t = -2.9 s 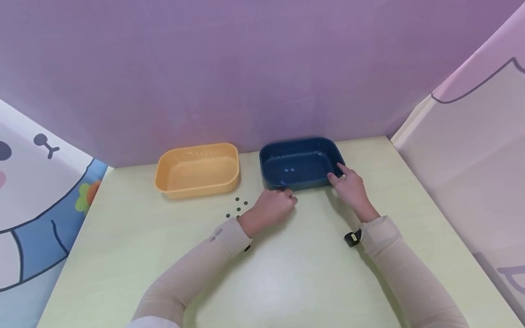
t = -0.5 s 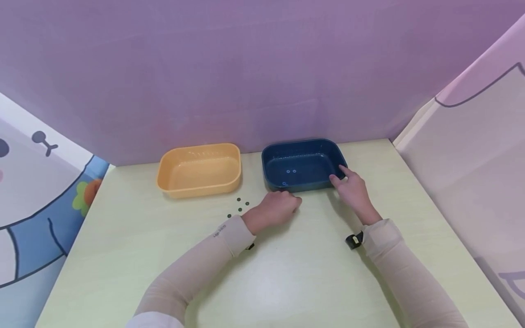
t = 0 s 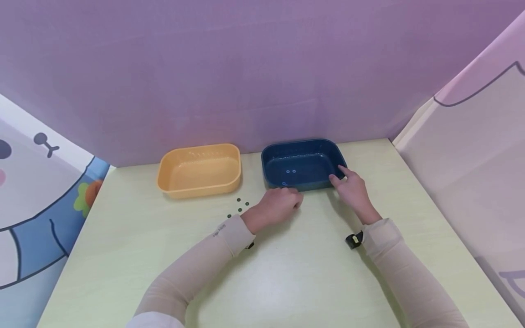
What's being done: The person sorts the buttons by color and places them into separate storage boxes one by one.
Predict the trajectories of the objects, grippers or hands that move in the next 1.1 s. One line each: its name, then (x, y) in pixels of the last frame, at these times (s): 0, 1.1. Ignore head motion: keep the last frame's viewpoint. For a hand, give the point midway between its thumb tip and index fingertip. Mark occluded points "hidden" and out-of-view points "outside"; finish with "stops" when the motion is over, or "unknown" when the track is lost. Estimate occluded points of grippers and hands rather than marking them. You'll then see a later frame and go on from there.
left hand: (293, 206) (298, 182)

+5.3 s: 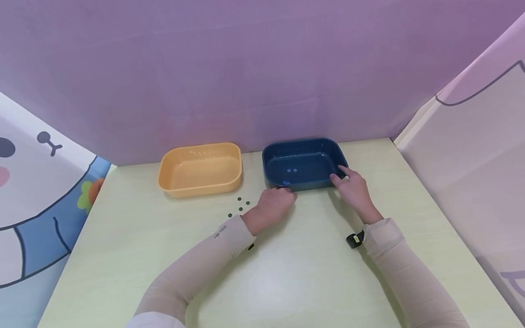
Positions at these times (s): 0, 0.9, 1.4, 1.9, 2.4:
small blue button: hidden (295, 177) (294, 168) (291, 165) (293, 164)
left hand: (287, 202) (296, 178) (293, 168) (291, 164) (294, 163)

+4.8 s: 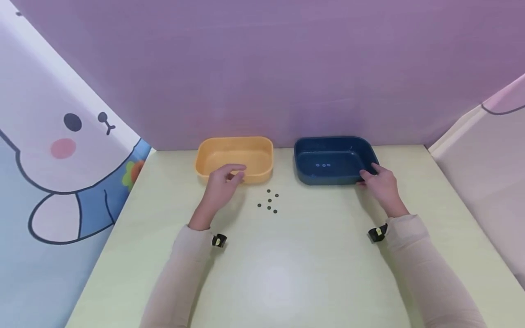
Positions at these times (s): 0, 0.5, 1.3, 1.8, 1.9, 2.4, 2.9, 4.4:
small dark green button: (277, 195) (277, 195) (277, 195) (277, 195) (277, 195) (277, 195) (276, 195) (269, 179)
left hand: (243, 171) (211, 165) (196, 160) (198, 162) (198, 163) (195, 165) stops
right hand: (366, 165) (367, 164) (326, 174) (294, 203) (292, 203) (283, 194) (275, 196) (266, 183)

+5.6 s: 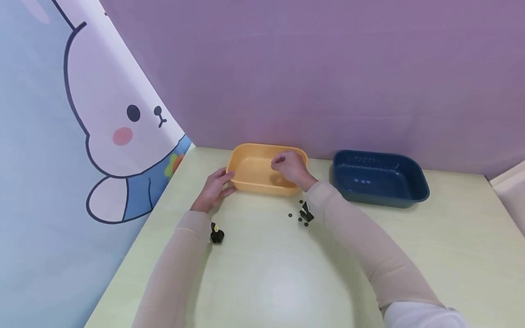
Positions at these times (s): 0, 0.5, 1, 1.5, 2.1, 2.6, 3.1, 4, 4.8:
small dark green button: (301, 201) (301, 201) (301, 201) (301, 201) (302, 200) (302, 199) (302, 198) (307, 194) (298, 176)
right hand: (270, 165) (276, 161) (298, 165) (308, 181) (301, 199) (302, 202) (301, 201) (305, 196) (296, 176)

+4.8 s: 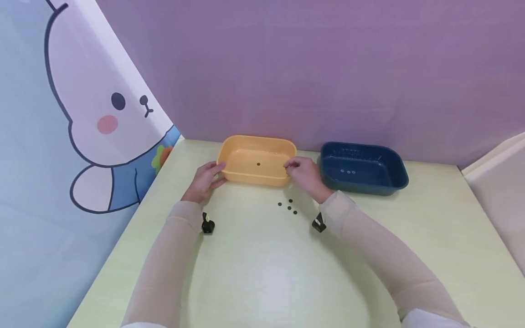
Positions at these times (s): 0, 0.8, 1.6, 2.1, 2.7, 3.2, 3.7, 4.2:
small dark green button: (286, 167) (280, 162) (275, 169) stops
right hand: (284, 167) (278, 162) (275, 156) (277, 161) (296, 176) (290, 197) (289, 201) (289, 202)

